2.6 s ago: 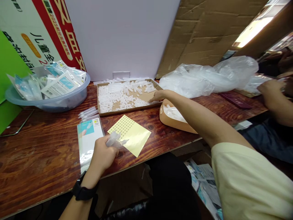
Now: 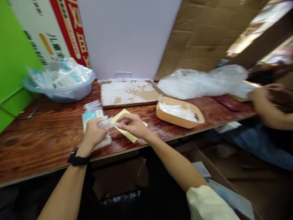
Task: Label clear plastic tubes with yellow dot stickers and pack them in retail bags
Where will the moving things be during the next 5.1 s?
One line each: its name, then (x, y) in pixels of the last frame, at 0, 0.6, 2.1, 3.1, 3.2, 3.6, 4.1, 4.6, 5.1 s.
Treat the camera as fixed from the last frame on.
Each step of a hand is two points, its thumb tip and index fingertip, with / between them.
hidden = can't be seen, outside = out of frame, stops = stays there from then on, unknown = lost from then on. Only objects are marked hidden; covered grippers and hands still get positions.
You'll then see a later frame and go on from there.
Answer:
bunch of clear plastic tubes: (105, 123) (105, 125) (103, 124) (104, 124) (104, 124) (104, 127) (104, 127) (99, 123) (102, 124)
left hand: (102, 131)/(102, 130) (102, 131)/(100, 132) (100, 131)/(99, 130) (99, 131)/(99, 130) (99, 131)/(98, 130) (103, 131)/(98, 133) (103, 131)/(98, 133) (101, 129)/(94, 131) (103, 133)/(99, 132)
right hand: (116, 124)/(116, 122) (111, 121)/(115, 130) (113, 122)/(116, 122) (115, 119)/(118, 125) (113, 123)/(116, 123) (113, 124)/(118, 128) (110, 126)/(112, 126) (111, 125)/(112, 123) (109, 130)/(109, 129)

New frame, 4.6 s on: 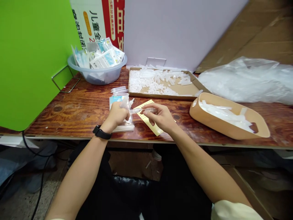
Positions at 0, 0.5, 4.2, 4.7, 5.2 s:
bunch of clear plastic tubes: (129, 107) (131, 109) (136, 118) (136, 117) (135, 121)
right hand: (142, 112)/(141, 110) (138, 117)/(137, 115) (141, 121)/(141, 120) (140, 122)/(140, 116) (142, 118)/(139, 117)

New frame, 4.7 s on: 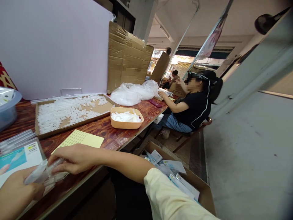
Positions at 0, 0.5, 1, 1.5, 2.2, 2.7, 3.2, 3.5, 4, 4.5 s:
bunch of clear plastic tubes: (40, 173) (48, 175) (45, 165) (51, 161) (53, 162) (56, 160) (45, 156) (42, 159) (48, 158) (48, 158)
right hand: (49, 175)/(50, 166) (54, 167)/(51, 166) (51, 161)/(56, 154) (49, 159)/(61, 159) (52, 161)/(65, 160) (56, 152)/(70, 158) (57, 146)/(67, 148) (48, 158)/(56, 151) (49, 153)/(66, 164) (51, 160)/(61, 161)

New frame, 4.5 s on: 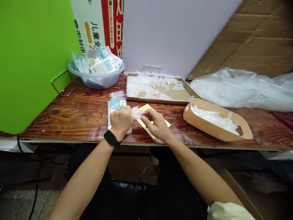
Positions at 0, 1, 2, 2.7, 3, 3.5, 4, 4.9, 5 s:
bunch of clear plastic tubes: (136, 114) (119, 103) (141, 106) (139, 106) (137, 106) (139, 101) (142, 101) (145, 102) (146, 104)
left hand: (127, 114)/(127, 113) (130, 108)/(130, 109) (144, 110)/(146, 115) (148, 122)/(146, 121) (143, 122)/(143, 121) (141, 114)/(142, 115) (118, 96)/(117, 96) (139, 102)/(142, 99) (141, 106)/(144, 102)
right hand: (141, 116)/(143, 121) (148, 105)/(141, 116) (141, 107)/(141, 110) (138, 109)/(137, 99) (137, 110)/(135, 98) (144, 107)/(139, 95) (146, 105)/(145, 98) stops

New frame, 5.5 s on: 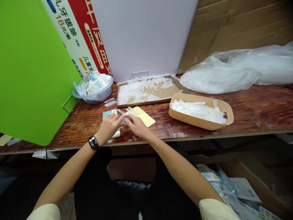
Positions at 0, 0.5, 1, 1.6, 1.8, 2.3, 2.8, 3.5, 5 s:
bunch of clear plastic tubes: (124, 119) (145, 154) (117, 162) hidden hidden hidden hidden hidden hidden
clear retail bag with blue and white card: (110, 116) (110, 116) (106, 142) (91, 186) (78, 193) (86, 218) outside (112, 218) outside
left hand: (123, 123)/(122, 119) (106, 141)/(109, 139) (107, 160)/(114, 151) outside/(73, 201) outside/(53, 209) unknown
right hand: (124, 121)/(121, 118) (148, 159)/(148, 151) (116, 165)/(118, 156) outside outside outside outside outside unknown

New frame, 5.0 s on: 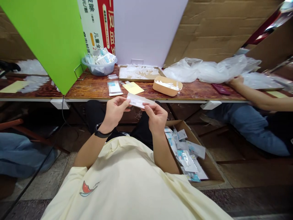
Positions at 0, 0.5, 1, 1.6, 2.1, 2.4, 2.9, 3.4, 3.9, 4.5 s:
clear retail bag with blue and white card: (140, 101) (147, 90) (142, 96) (154, 98) (154, 98) (152, 102) (146, 122) (148, 115) (143, 111) (135, 103)
left hand: (133, 99)/(130, 102) (132, 100)/(131, 100) (126, 100)/(127, 102) (139, 113)/(143, 115) (141, 114)/(144, 116) (138, 111)/(139, 113) (140, 109)/(139, 111) (141, 118)/(146, 107) (135, 111)/(134, 102) (129, 107)/(125, 98)
right hand: (146, 106)/(145, 108) (147, 107)/(150, 106) (147, 109)/(150, 102) (139, 115)/(141, 113) (144, 112)/(146, 114) (152, 104)/(154, 106) (140, 112)/(144, 114) (146, 102)/(148, 105) (142, 125)/(134, 124) (134, 116)/(131, 116)

